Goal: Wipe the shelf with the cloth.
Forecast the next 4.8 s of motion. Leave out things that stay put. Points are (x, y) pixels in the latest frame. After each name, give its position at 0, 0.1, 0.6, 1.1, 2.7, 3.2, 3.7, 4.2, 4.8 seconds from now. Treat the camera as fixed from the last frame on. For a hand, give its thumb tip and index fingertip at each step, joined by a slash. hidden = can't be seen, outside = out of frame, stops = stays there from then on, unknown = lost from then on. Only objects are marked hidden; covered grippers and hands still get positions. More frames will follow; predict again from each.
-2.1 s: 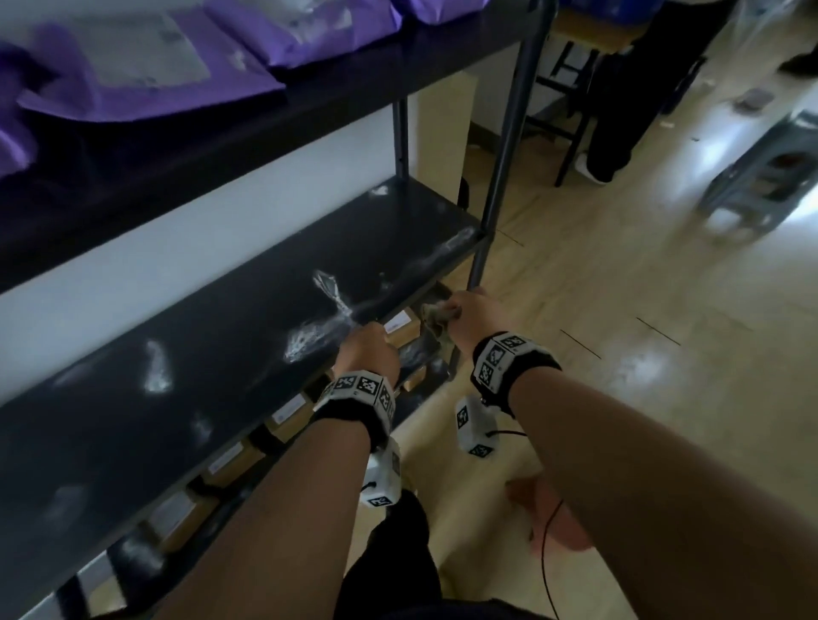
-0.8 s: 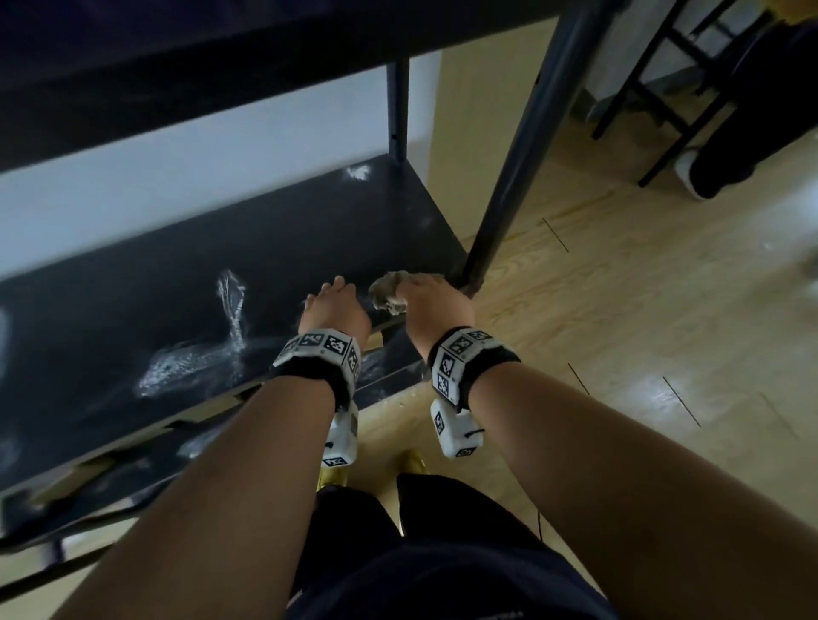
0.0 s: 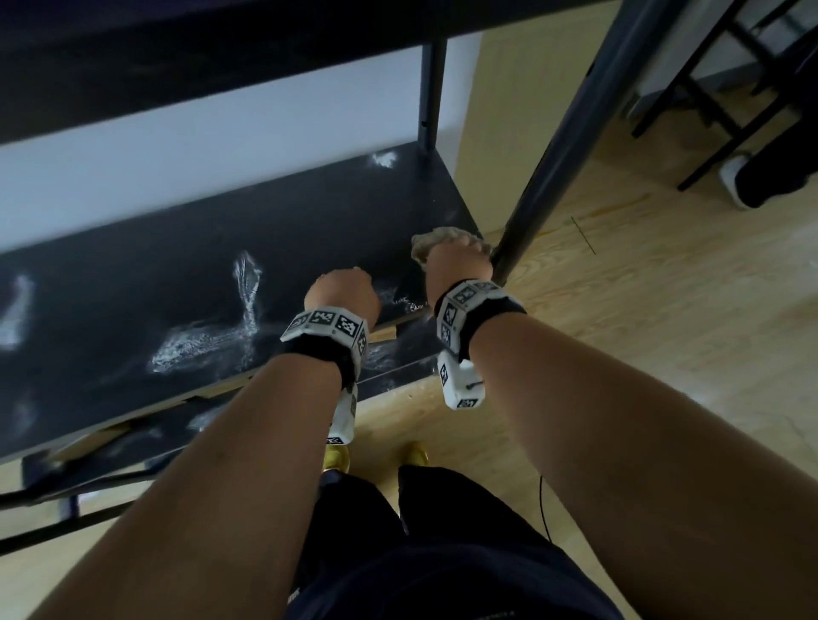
crumpled gray-green cloth: (441, 242) (443, 226) (396, 235) (405, 286) hidden (383, 163) (361, 148) (335, 221) (294, 272)
left hand: (355, 293)/(361, 286) (357, 287)/(361, 281) (354, 293)/(364, 280) (312, 326)/(324, 296) (313, 267)/(318, 239) (310, 236)/(314, 212) (297, 233)/(301, 208) (278, 260)/(280, 237) (238, 319)/(246, 302)
right hand: (448, 266)/(456, 243) (444, 248)/(460, 224) (415, 259)/(401, 224) (420, 306)/(428, 283) unknown

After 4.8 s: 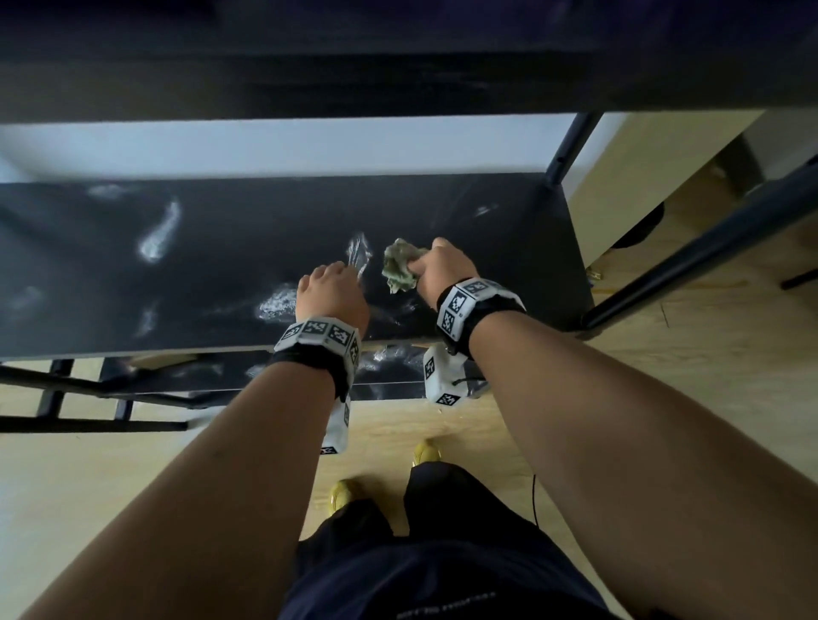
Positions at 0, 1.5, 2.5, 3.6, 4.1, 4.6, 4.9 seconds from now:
crumpled gray-green cloth: (401, 265) (486, 198) (406, 201) (349, 293) (363, 299) (370, 257) (357, 253)
left hand: (347, 294)/(355, 280) (393, 252)/(398, 233) (345, 272)/(353, 247) (296, 316)/(300, 288) (243, 330)/(260, 303) (233, 310)/(246, 286) (253, 291)/(267, 269)
right hand: (420, 269)/(423, 268) (483, 207)/(494, 198) (415, 208)/(411, 196) (369, 302)/(358, 297) (374, 313)/(377, 308) (377, 266)/(375, 267) (361, 258)/(379, 246)

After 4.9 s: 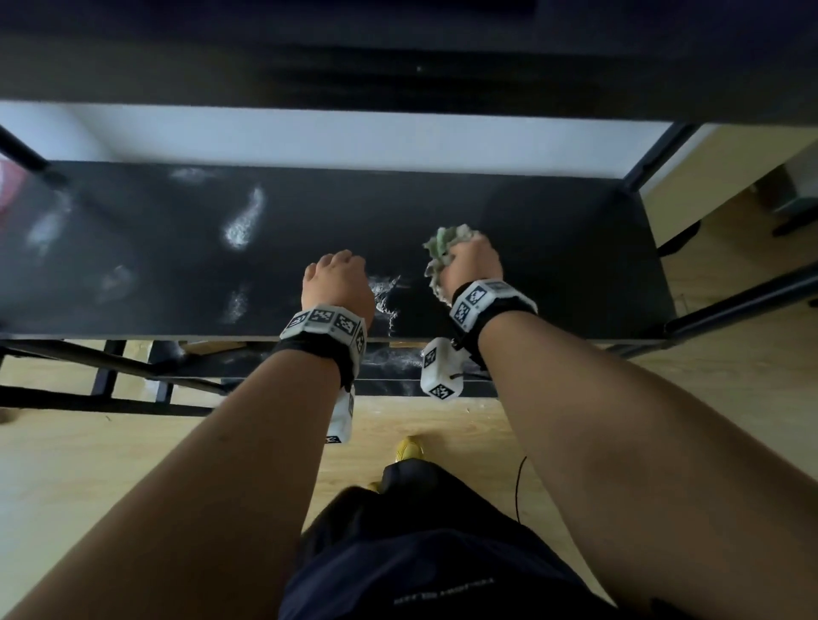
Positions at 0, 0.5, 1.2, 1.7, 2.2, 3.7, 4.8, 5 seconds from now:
crumpled gray-green cloth: (445, 248) (483, 226) (470, 197) (428, 191) (448, 161) (333, 291) (373, 262) (349, 259)
left hand: (353, 281)/(361, 259) (362, 267)/(369, 245) (362, 251)/(368, 230) (360, 242)/(366, 222) (344, 247)/(349, 223) (243, 312)/(258, 287) (211, 303)/(229, 284) (216, 300)/(231, 277)
right hand: (450, 253)/(466, 242) (487, 223)/(498, 215) (469, 197)/(481, 190) (445, 194)/(439, 192) (444, 173)/(444, 170) (345, 294)/(355, 297) (358, 268)/(386, 263) (344, 275)/(365, 263)

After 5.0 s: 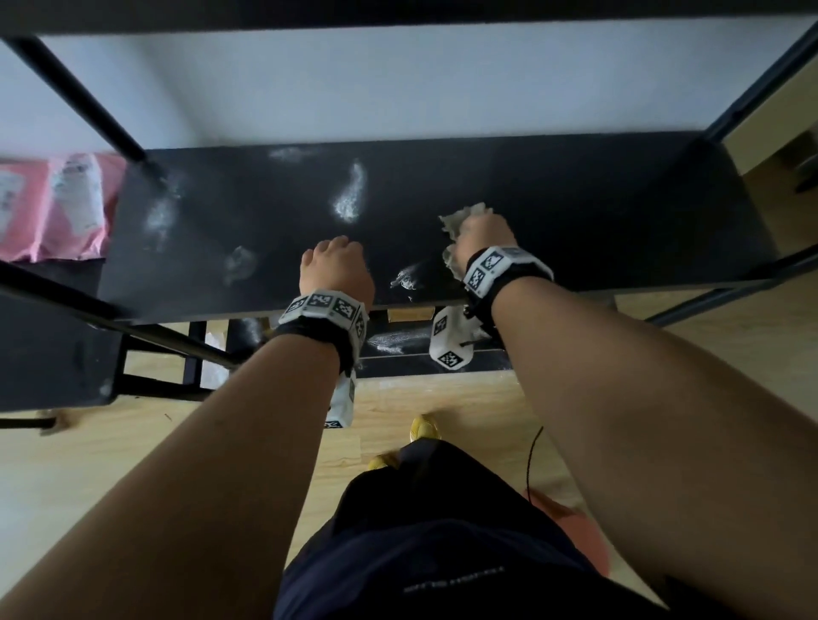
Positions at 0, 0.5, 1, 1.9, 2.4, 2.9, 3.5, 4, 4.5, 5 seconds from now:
crumpled gray-green cloth: (461, 224) (479, 189) (413, 196) (488, 138) (397, 154) (390, 221) (440, 247) (326, 264) (368, 231) (403, 193)
left hand: (354, 268)/(359, 247) (368, 246)/(372, 226) (355, 236)/(359, 216) (368, 211)/(373, 193) (339, 221)/(340, 200) (318, 245)/(324, 218) (301, 273)/(314, 243) (244, 287)/(257, 255) (236, 288)/(248, 253) (248, 248)/(254, 221)
right hand: (461, 239)/(474, 227) (484, 201)/(488, 189) (427, 195)/(428, 196) (484, 147)/(505, 141) (405, 160)/(412, 163) (403, 214)/(406, 214) (440, 260)/(443, 265) (334, 271)/(340, 277) (369, 247)/(392, 238) (399, 212)/(424, 199)

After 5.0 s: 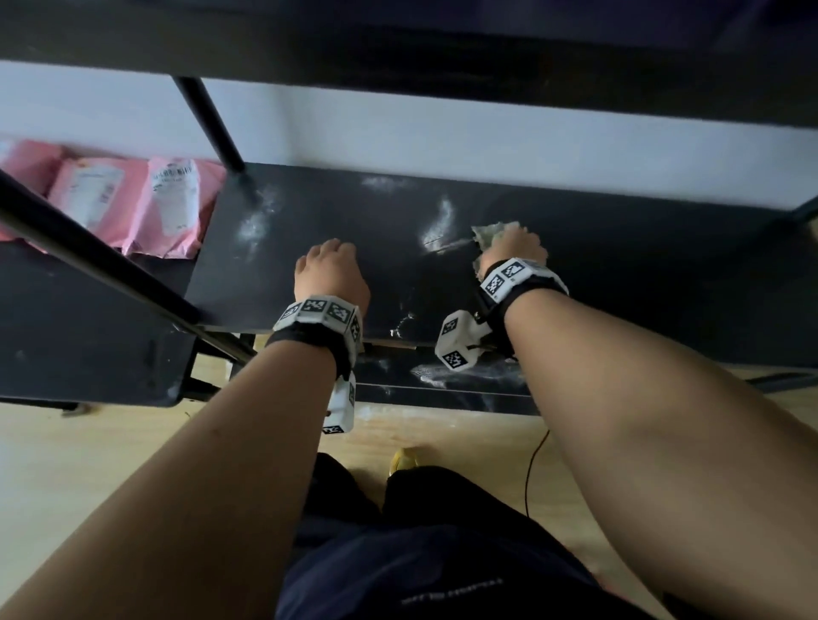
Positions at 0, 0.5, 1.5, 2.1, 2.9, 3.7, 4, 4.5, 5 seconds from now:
crumpled gray-green cloth: (491, 235) (404, 239) (433, 214) (400, 214) (423, 185) (371, 280) (413, 278) (358, 289) (396, 277)
left hand: (345, 273)/(350, 246) (343, 266)/(347, 239) (369, 248)/(374, 226) (350, 243)/(355, 220) (341, 249)/(345, 225) (311, 273)/(308, 254) (294, 294)/(302, 273) (243, 316)/(260, 291) (244, 315)/(261, 291)
right hand: (486, 253)/(509, 243) (409, 237)/(421, 237) (449, 219)/(441, 225) (411, 214)/(420, 225) (430, 199)/(450, 186) (372, 281)/(389, 290) (425, 291)/(421, 281) (356, 301)/(375, 302) (393, 292)/(406, 285)

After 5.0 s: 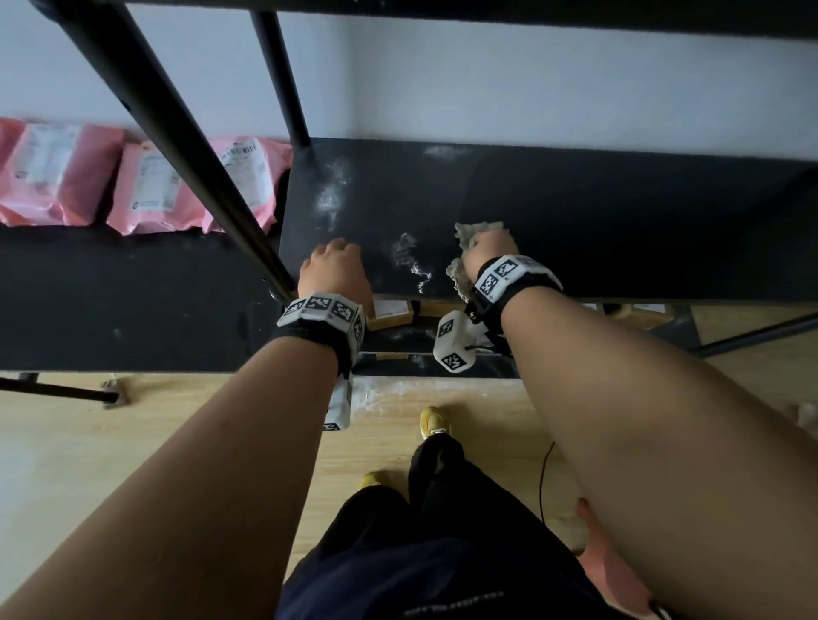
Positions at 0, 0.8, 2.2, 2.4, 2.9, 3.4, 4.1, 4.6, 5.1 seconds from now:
crumpled gray-green cloth: (470, 239) (424, 193) (394, 191) (397, 223) (387, 219) (417, 142) (355, 190) (388, 176) (381, 252)
left hand: (347, 278)/(355, 255) (363, 248)/(363, 223) (350, 230)/(352, 200) (351, 233)/(349, 205) (347, 252)/(345, 225) (339, 233)/(337, 205) (341, 238)/(331, 212) (332, 256)/(327, 233) (337, 277)/(334, 251)
right hand: (471, 253)/(478, 247) (429, 212)/(446, 199) (393, 192)/(411, 189) (428, 208)/(405, 219) (402, 204)/(415, 205) (423, 154)/(427, 150) (372, 195)/(372, 203) (406, 182)/(403, 178) (387, 246)/(401, 240)

